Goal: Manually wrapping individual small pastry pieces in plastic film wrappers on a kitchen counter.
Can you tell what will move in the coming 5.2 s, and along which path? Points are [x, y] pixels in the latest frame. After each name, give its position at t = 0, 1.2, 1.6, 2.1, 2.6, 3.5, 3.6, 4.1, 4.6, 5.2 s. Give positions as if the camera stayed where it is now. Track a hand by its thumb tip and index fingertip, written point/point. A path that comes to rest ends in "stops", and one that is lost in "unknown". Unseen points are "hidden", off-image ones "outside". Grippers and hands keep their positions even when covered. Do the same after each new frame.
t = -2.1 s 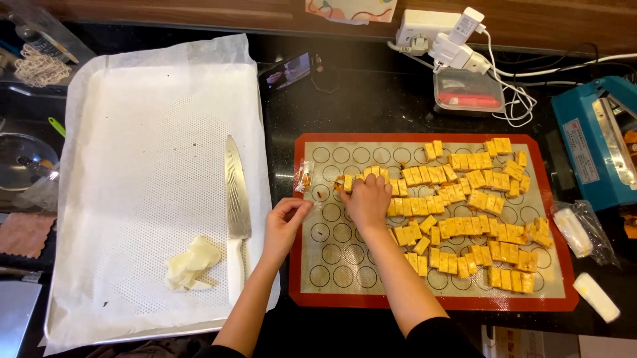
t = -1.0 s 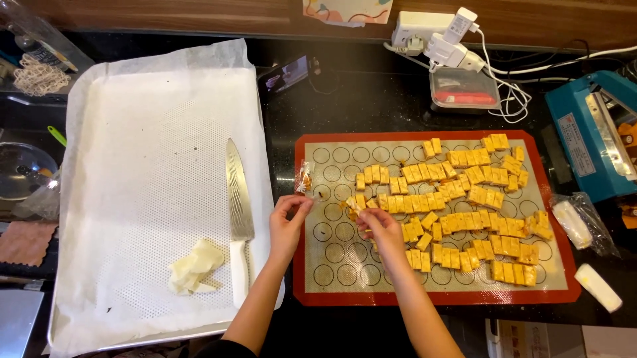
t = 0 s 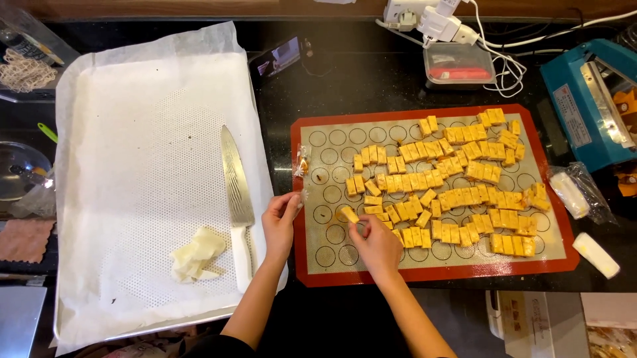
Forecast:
yellow pastry piece: [349, 214] [351, 210] [343, 214] [358, 206] [374, 193] [368, 201] [369, 200] [372, 202] [377, 203] [380, 209]
small printed plastic wrapper: [301, 200] [303, 198] [303, 197] [313, 196] [331, 194] [335, 200] [340, 201] [351, 198] [360, 199] [367, 206]
left hand: [297, 196]/[298, 193] [302, 199]/[306, 194] [301, 198]/[305, 195] [305, 196]/[311, 191] [320, 195]/[325, 191] [326, 198]/[328, 197] [331, 198]/[333, 196] [342, 194]/[345, 193] [351, 197]/[352, 195] [360, 202]/[362, 198]
right hand: [351, 226]/[360, 222] [350, 219]/[360, 216] [345, 223]/[353, 217] [358, 214]/[362, 212] [385, 209]/[370, 216] [372, 212]/[371, 208] [378, 211]/[370, 211] [383, 206]/[386, 227] [389, 203]/[392, 225] [392, 219]/[394, 220]

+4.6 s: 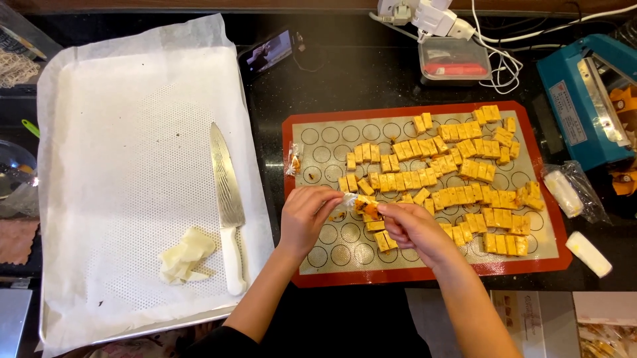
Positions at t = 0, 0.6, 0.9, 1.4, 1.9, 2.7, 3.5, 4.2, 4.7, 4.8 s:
yellow pastry piece: [366, 204] [369, 211] [371, 220] [370, 214] [368, 213] [354, 199] hidden hidden hidden hidden
small printed plastic wrapper: [348, 200] [356, 207] [357, 216] [354, 212] [356, 211] [349, 200] [346, 206] [336, 210] [330, 218] [318, 214]
left hand: [339, 198]/[340, 195] [348, 203]/[351, 198] [350, 214]/[354, 209] [351, 212]/[355, 209] [352, 209]/[356, 205] [343, 196]/[347, 192] [344, 200]/[347, 196] [333, 201]/[339, 200] [325, 209]/[330, 210] [315, 203]/[321, 203]
right hand: [378, 204]/[381, 226] [381, 221]/[383, 221] [383, 231]/[386, 227] [384, 226]/[382, 213] [378, 222]/[377, 210] [376, 209]/[371, 197] [358, 209]/[349, 213] [384, 200]/[364, 202] [364, 198]/[362, 184] [371, 197]/[366, 187]

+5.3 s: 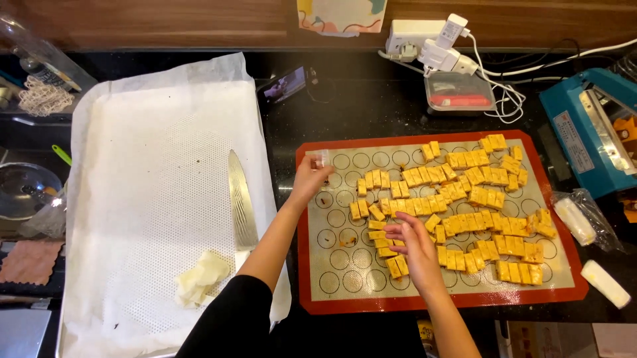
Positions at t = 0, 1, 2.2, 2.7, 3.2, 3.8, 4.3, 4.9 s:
small printed plastic wrapper: [322, 164] [337, 169] [347, 173] [340, 190] [333, 193] [321, 174] [310, 181] [309, 184]
left hand: [332, 169]/[325, 161] [339, 227]/[334, 225] [340, 186]/[343, 177] [335, 195]/[339, 190] [334, 199]/[338, 189] [321, 191]/[318, 175] [302, 192]/[296, 182] [329, 210]/[319, 193]
right hand: [406, 225]/[396, 216] [416, 238]/[406, 230] [429, 258]/[418, 252] [426, 255]/[415, 250] [423, 258]/[413, 252] [423, 259]/[413, 252] [421, 262]/[411, 254] [429, 266]/[419, 259]

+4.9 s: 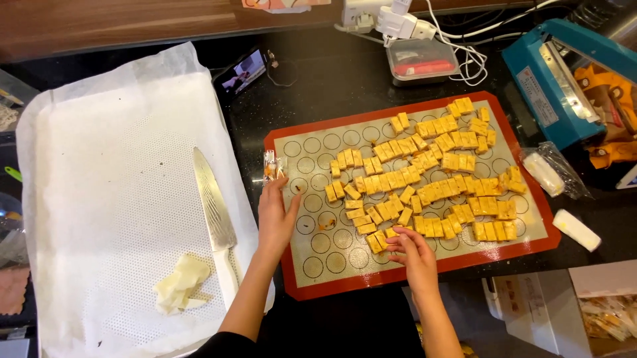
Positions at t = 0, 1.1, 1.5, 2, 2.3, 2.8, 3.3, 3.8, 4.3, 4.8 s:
small whitish plastic wrapper: hidden [575, 230] [583, 230] [595, 198] [566, 219] [467, 218] [387, 214] [341, 207] [314, 213] [331, 221]
left hand: [299, 195]/[288, 179] [553, 228]/[565, 228] [581, 223]/[578, 221] [591, 198]/[610, 202] [549, 227]/[575, 216] [481, 215]/[465, 204] [394, 200]/[394, 198] [355, 210]/[346, 204] [325, 216]/[316, 211] [345, 227]/[336, 220]
right hand: [404, 236]/[395, 230] outside/[628, 288] outside/[629, 273] outside/[619, 256] [605, 234]/[575, 219] [502, 205]/[484, 200] [419, 195]/[409, 191] [394, 208]/[381, 205] [364, 214]/[354, 204] [359, 214]/[352, 200]

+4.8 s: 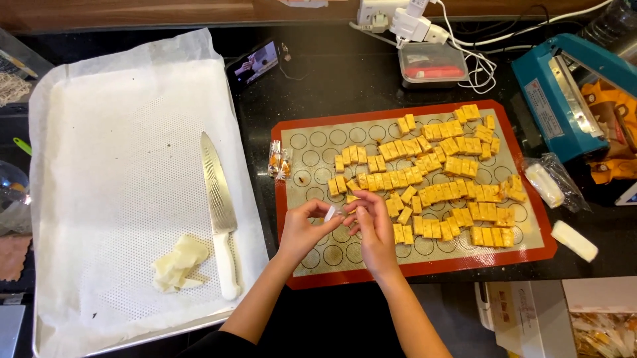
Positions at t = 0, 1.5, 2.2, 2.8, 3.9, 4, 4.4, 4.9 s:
yellow pastry piece: [333, 187] [333, 187] [333, 187] [333, 187] [345, 185] [347, 188] [351, 187] [352, 194]
small whitish plastic wrapper: [331, 214] [347, 188] [348, 200] [306, 201] [305, 192] [314, 191] [329, 190] [339, 197]
left hand: [345, 220]/[337, 213] [360, 199]/[350, 187] [349, 192]/[350, 194] [301, 199]/[304, 199] [302, 188]/[303, 187] [311, 186]/[312, 185] [327, 186]/[328, 184] [337, 194]/[337, 192]
right hand: [360, 207]/[354, 194] [376, 178]/[369, 168] [374, 174]/[369, 164] [347, 194]/[338, 174] [348, 192]/[350, 185] [353, 192]/[349, 191] [360, 190]/[354, 197] [358, 199]/[362, 196]

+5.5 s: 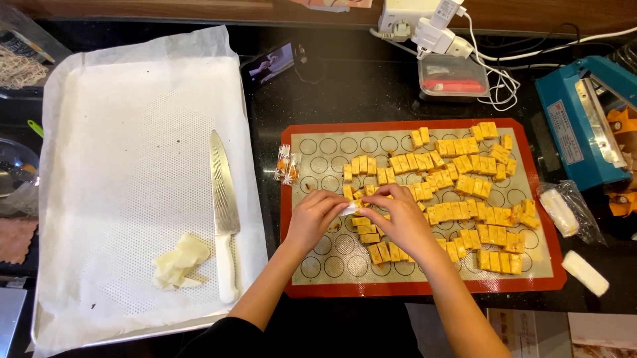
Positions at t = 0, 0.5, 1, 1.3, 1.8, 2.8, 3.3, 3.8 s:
small whitish plastic wrapper: [348, 209] [347, 203] [344, 201] [343, 204] [343, 209] [308, 173] [316, 159] [317, 168]
left hand: [346, 205]/[347, 202] [342, 198]/[343, 195] [338, 195]/[343, 194] [339, 196]/[343, 196] [342, 201]/[346, 202] [309, 157]/[314, 158] [321, 170]/[313, 147] [403, 171]/[398, 149]
right hand: [362, 212]/[363, 203] [365, 203]/[362, 193] [366, 200]/[358, 175] [364, 202]/[354, 176] [357, 206]/[349, 183] [399, 210]/[397, 190] [423, 236]/[421, 220] [532, 257]/[525, 246]

